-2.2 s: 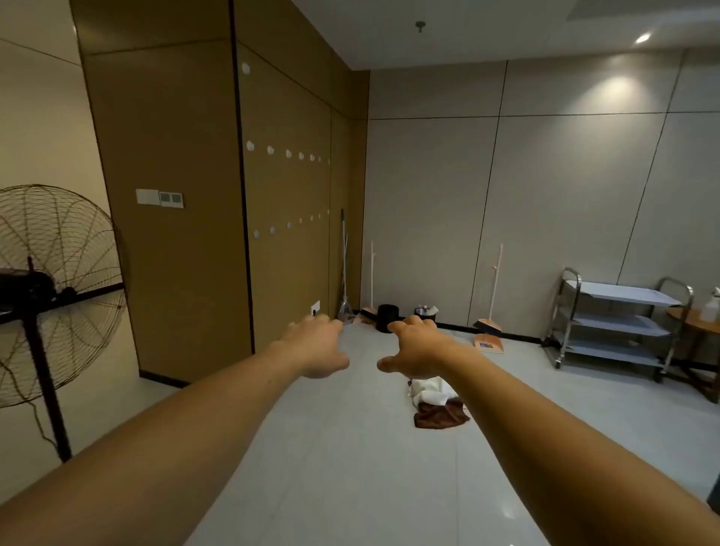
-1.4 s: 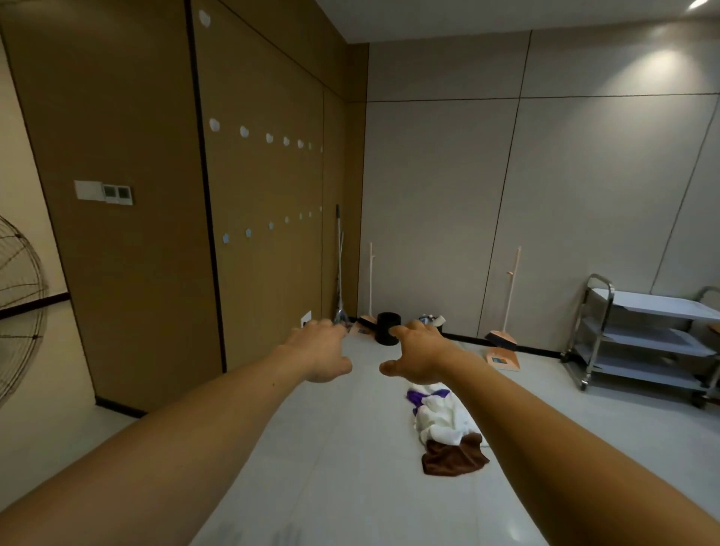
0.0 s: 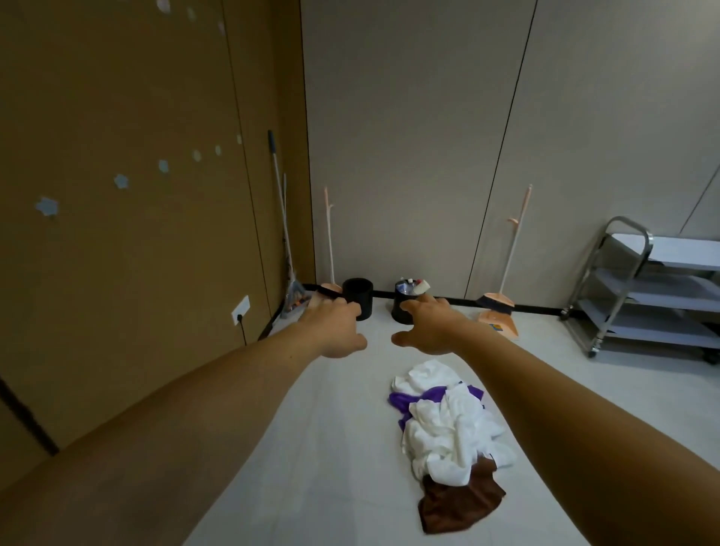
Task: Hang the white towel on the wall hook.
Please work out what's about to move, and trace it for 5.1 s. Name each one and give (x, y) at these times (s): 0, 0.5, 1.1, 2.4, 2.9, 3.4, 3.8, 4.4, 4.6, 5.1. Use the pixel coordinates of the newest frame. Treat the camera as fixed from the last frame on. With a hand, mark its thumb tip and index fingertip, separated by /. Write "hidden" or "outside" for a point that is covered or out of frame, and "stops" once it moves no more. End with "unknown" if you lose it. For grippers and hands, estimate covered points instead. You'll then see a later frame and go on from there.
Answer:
white towel: (448, 450) (448, 450) (448, 450) (448, 450) (451, 427) (459, 301) (444, 250) (378, 251) (356, 257) (266, 254)
left hand: (365, 337)/(359, 309) (381, 300)/(380, 283) (427, 312)/(427, 305) (452, 418)/(451, 412) (459, 404)/(464, 394) (454, 281)/(453, 277) (427, 231)/(431, 232) (393, 200)/(388, 213) (344, 181)/(353, 193) (256, 173)/(251, 187)
right hand: (390, 337)/(401, 304) (394, 304)/(404, 287) (440, 316)/(451, 312) (471, 433)/(480, 429) (459, 397)/(464, 402) (470, 294)/(472, 299) (459, 241)/(464, 239) (389, 202)/(391, 207) (368, 208)/(364, 229) (289, 217)/(289, 229)

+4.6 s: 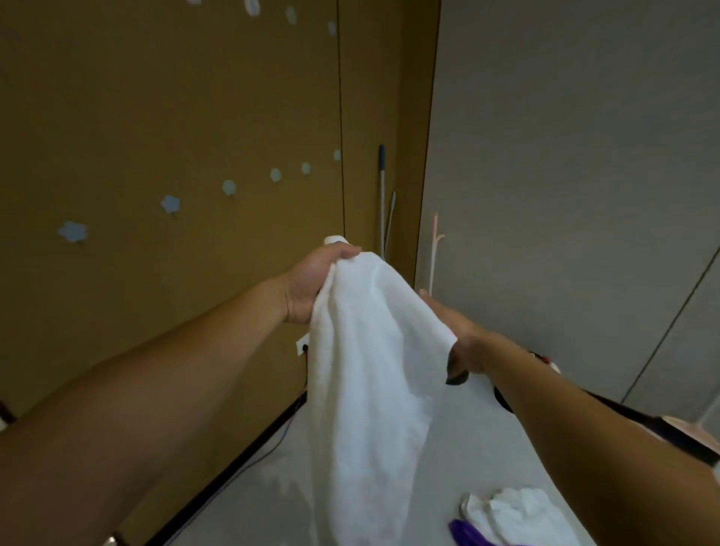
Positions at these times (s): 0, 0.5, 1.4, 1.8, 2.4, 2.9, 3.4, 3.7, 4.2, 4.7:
white towel: (369, 383) (230, 347) (193, 298) (174, 314) (164, 326) (169, 324) (168, 317) (166, 312) (135, 336) (102, 365)
left hand: (362, 255)/(378, 277) (217, 229)/(203, 252) (51, 261)/(69, 258) (20, 259)/(24, 265) (9, 288)/(10, 289) (10, 284)/(10, 273) outside outside outside outside
right hand: (416, 297)/(408, 326) (284, 292)/(287, 305) (252, 216)/(259, 199) (239, 222)/(243, 220) (229, 223)/(229, 215) (238, 226)/(233, 219) (238, 232)/(235, 217) (235, 227)/(233, 213) (201, 241)/(208, 240) (63, 274)/(71, 264)

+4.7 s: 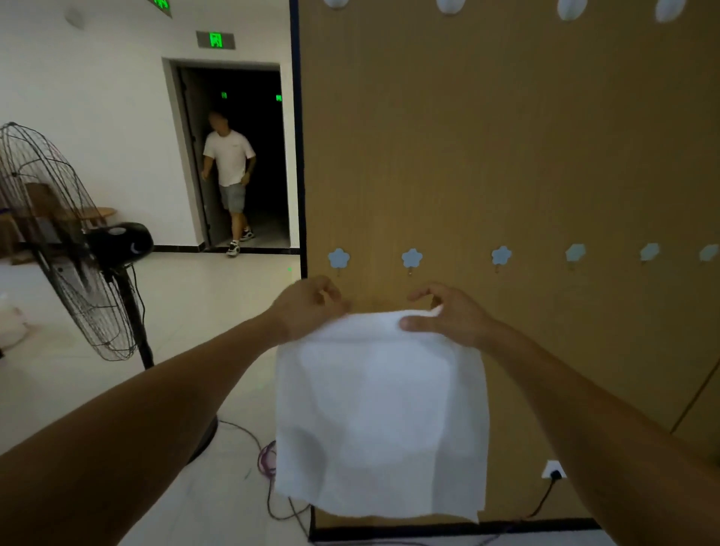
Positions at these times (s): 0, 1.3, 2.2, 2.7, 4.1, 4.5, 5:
white towel: (382, 411) (338, 330) (340, 355) (343, 360) (331, 349) (330, 349) (324, 356)
left hand: (348, 301)/(341, 303) (323, 280)/(318, 294) (336, 313)/(338, 304) (338, 312)/(329, 308) (340, 278)/(343, 270) (337, 285)/(342, 269) (355, 326)/(365, 309)
right hand: (401, 317)/(408, 305) (349, 275)/(355, 288) (344, 303)/(343, 294) (344, 316)/(347, 310) (346, 305)/(351, 290) (348, 304)/(347, 295) (376, 338)/(392, 316)

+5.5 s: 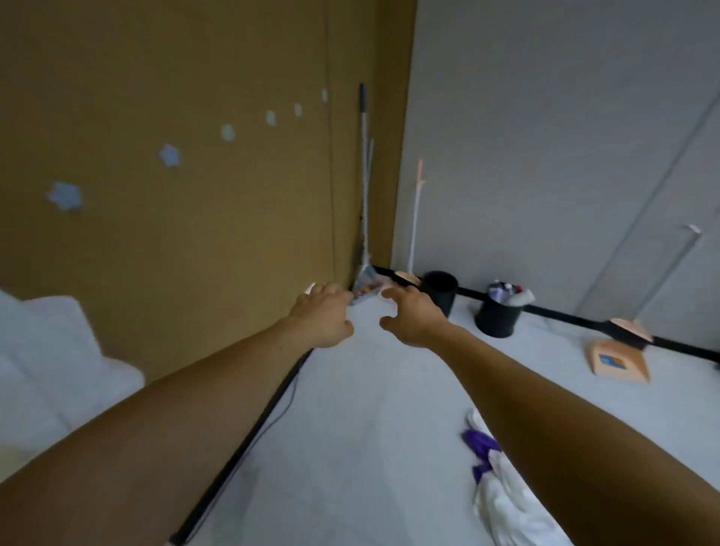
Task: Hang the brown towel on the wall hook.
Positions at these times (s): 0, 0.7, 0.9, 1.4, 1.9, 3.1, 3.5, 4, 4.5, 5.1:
brown towel: hidden outside outside outside outside (561, 258) (518, 286) (460, 277) (383, 315) (308, 319)
left hand: (349, 322)/(350, 294) (593, 472)/(584, 451) (593, 497)/(584, 478) outside outside (559, 229)/(551, 237) (505, 175)/(490, 209) (451, 283)/(398, 320) (333, 246)/(345, 252) (180, 281)/(179, 282)
right hand: (381, 319)/(383, 292) (648, 498)/(650, 479) (650, 535)/(650, 531) outside outside (584, 215)/(560, 217) (515, 215)/(495, 221) (463, 189)/(442, 209) (394, 212)/(381, 226) (342, 240)/(342, 249)

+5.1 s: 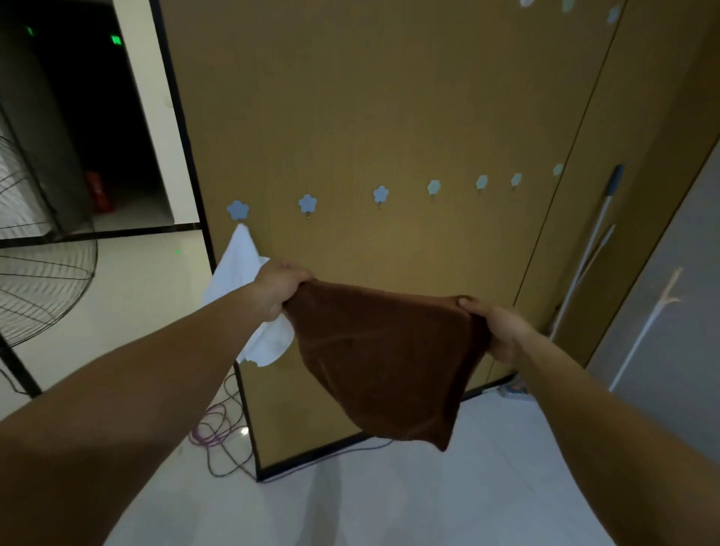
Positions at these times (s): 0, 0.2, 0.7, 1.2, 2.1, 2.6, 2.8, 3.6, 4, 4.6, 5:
brown towel: (388, 358) (384, 347) (376, 320) (382, 311) (377, 311) (387, 320) (392, 308) (362, 310) (334, 269) (310, 250) (315, 257)
left hand: (313, 278)/(312, 278) (306, 278)/(306, 281) (275, 269)/(269, 269) (273, 242)/(266, 242) (273, 260)/(271, 250) (287, 259)/(277, 269) (289, 243)/(294, 247) (338, 252)/(340, 262) (306, 234)/(310, 242) (296, 206)/(294, 215) (302, 228)/(300, 235)
right hand: (455, 306)/(455, 314) (456, 279)/(449, 293) (445, 261)/(447, 264) (451, 232)/(451, 242) (445, 251)/(448, 237) (452, 255)/(462, 254) (461, 244)/(465, 238) (377, 250)/(383, 260) (336, 232)/(344, 236) (317, 205)/(323, 208) (313, 219)/(322, 219)

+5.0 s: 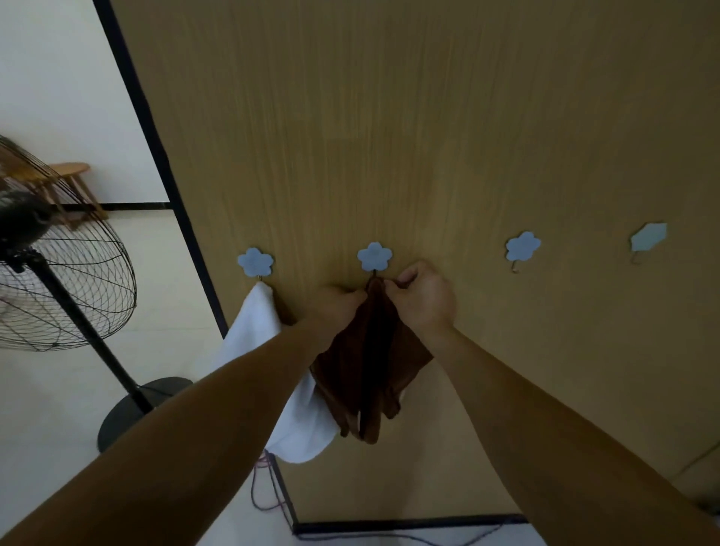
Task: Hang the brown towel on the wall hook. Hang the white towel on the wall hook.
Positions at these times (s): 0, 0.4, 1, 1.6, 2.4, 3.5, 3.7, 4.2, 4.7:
brown towel: (371, 358) (376, 362) (371, 370) (379, 371) (346, 397) hidden hidden hidden hidden
left hand: (363, 289)/(357, 305) (364, 296)/(358, 289) (355, 316)/(368, 302) (375, 327)/(358, 297) outside/(517, 468) unknown
right hand: (384, 278)/(399, 283) (390, 295)/(384, 287) (404, 320)/(392, 310) (393, 335)/(407, 322) outside unknown

